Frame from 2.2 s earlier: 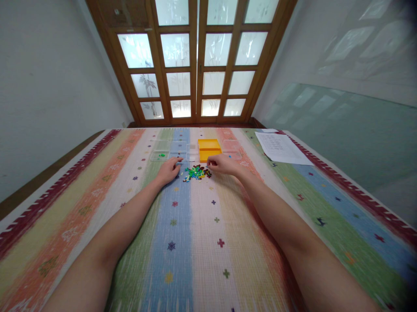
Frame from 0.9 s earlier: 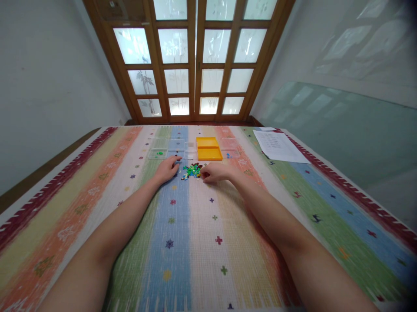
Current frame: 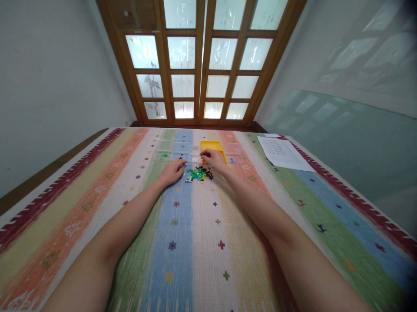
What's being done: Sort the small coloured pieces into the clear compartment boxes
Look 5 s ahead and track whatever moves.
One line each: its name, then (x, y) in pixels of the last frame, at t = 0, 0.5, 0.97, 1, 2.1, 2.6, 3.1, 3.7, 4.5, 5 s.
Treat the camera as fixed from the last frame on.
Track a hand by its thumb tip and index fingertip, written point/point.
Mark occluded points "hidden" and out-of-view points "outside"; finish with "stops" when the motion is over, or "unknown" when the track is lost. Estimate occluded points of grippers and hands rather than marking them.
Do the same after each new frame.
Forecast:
small white piece: hidden hidden (183, 173) (183, 173) (203, 152) hidden hidden hidden hidden hidden
small green piece: hidden hidden hidden hidden hidden hidden (188, 168) (180, 161) (160, 153) hidden
left hand: (183, 168)/(188, 163) (178, 164)/(181, 162) (177, 164)/(180, 163) (177, 164)/(180, 163) (185, 170)/(189, 168) (188, 172)/(190, 172) (187, 170)/(189, 169) (181, 162)/(182, 162) (159, 155)/(160, 153) (178, 163)/(181, 161)
right hand: (203, 157)/(201, 156) (193, 161)/(190, 161) (185, 175)/(183, 175) (185, 174)/(183, 175) (206, 154)/(202, 153) (201, 158)/(198, 158) (199, 160)/(196, 159) stops

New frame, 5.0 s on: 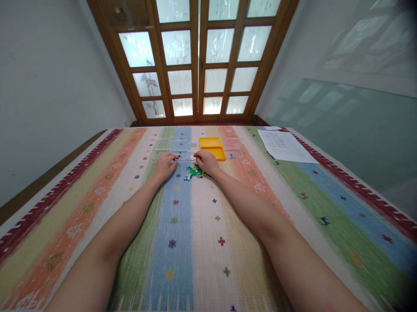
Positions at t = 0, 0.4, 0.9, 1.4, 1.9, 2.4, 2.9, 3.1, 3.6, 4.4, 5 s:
small green piece: hidden hidden (189, 167) (185, 161) (177, 158) (163, 153) (163, 153) hidden hidden hidden hidden
left hand: (177, 161)/(179, 159) (186, 168)/(192, 167) (188, 168)/(190, 168) (184, 166)/(185, 166) (177, 162)/(178, 161) (162, 154)/(164, 151) (162, 155)/(164, 154) (167, 160)/(169, 160) (169, 164)/(170, 165) (160, 155)/(160, 152) (197, 179)/(192, 169)
right hand: (197, 158)/(193, 158) (197, 158)/(193, 158) (197, 157)/(193, 157) (210, 162)/(205, 162) (207, 164)/(203, 164) (207, 165)/(203, 164) (206, 165)/(203, 165) (207, 165)/(203, 165) (206, 165)/(203, 165) (207, 166)/(203, 165) (206, 173)/(208, 165)

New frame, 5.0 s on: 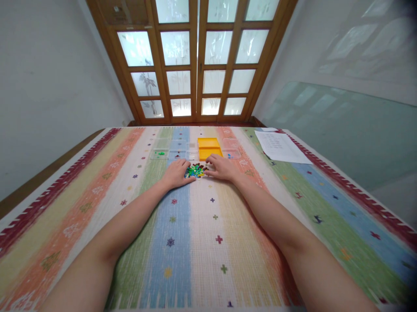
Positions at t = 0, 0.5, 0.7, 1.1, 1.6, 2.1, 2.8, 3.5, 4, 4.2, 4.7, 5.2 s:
small green piece: hidden hidden hidden hidden hidden hidden hidden hidden hidden (199, 170) (177, 154) hidden
left hand: (196, 179)/(191, 169) (190, 170)/(186, 166) (190, 171)/(187, 166) (195, 179)/(196, 179) (193, 176)/(195, 175) (195, 179)/(197, 180) (194, 177)/(196, 176) (199, 181)/(205, 179) (198, 180)/(204, 179) (196, 176)/(203, 174) (172, 157)/(176, 154) unknown
right hand: (204, 172)/(206, 165) (201, 173)/(205, 168) (200, 175)/(204, 168) (206, 172)/(208, 164) (208, 170)/(206, 168) (203, 171)/(203, 172) (214, 173)/(212, 173) (211, 164)/(210, 164) (208, 166)/(207, 166) stops

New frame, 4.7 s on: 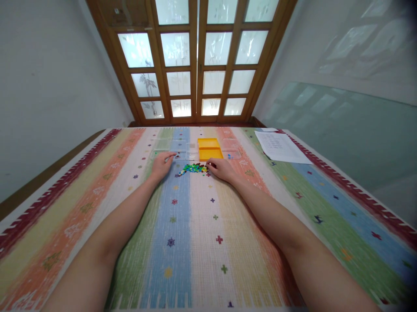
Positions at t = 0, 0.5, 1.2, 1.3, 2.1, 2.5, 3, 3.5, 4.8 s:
small dark brown piece: hidden hidden (179, 174) (179, 174) (175, 159) (173, 156) hidden hidden hidden
right hand: (208, 166)/(206, 166) (208, 166)/(206, 167) (208, 166)/(206, 167) (208, 166)/(206, 167) (207, 167)/(206, 167) (206, 167)/(205, 169) (203, 169)/(202, 170) (202, 170)/(201, 171) (183, 171)/(182, 171)

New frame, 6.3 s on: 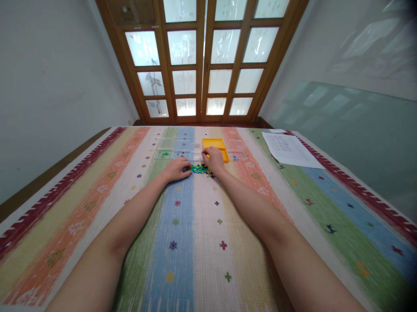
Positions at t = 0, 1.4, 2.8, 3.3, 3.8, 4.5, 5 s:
small green piece: (191, 170) (165, 149) hidden hidden hidden hidden hidden
left hand: (191, 171)/(191, 171) (163, 151)/(166, 149) (178, 160)/(182, 159) (185, 171)/(187, 170) (186, 171)/(187, 170) (181, 163)/(184, 163) (182, 163)/(184, 164)
right hand: (203, 154)/(202, 155) (200, 161)/(199, 163) (204, 159)/(198, 156) (201, 160)/(199, 161) (200, 161)/(197, 162) (187, 173)/(184, 172) (187, 175)/(185, 175)

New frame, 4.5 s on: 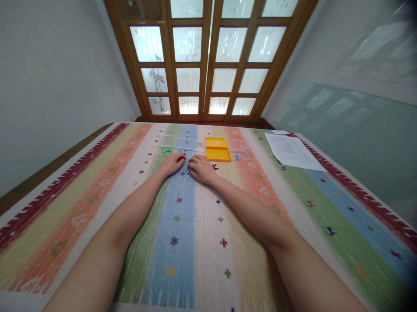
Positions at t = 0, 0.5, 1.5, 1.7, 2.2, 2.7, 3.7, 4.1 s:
small white piece: hidden hidden (189, 170) (197, 159) (204, 153) hidden hidden hidden
right hand: (189, 170)/(187, 170) (189, 173)/(187, 172) (189, 170)/(188, 170) (197, 160)/(196, 160) (205, 154)/(205, 155) (195, 163)/(193, 163) (196, 161)/(194, 162) (205, 155)/(200, 155)

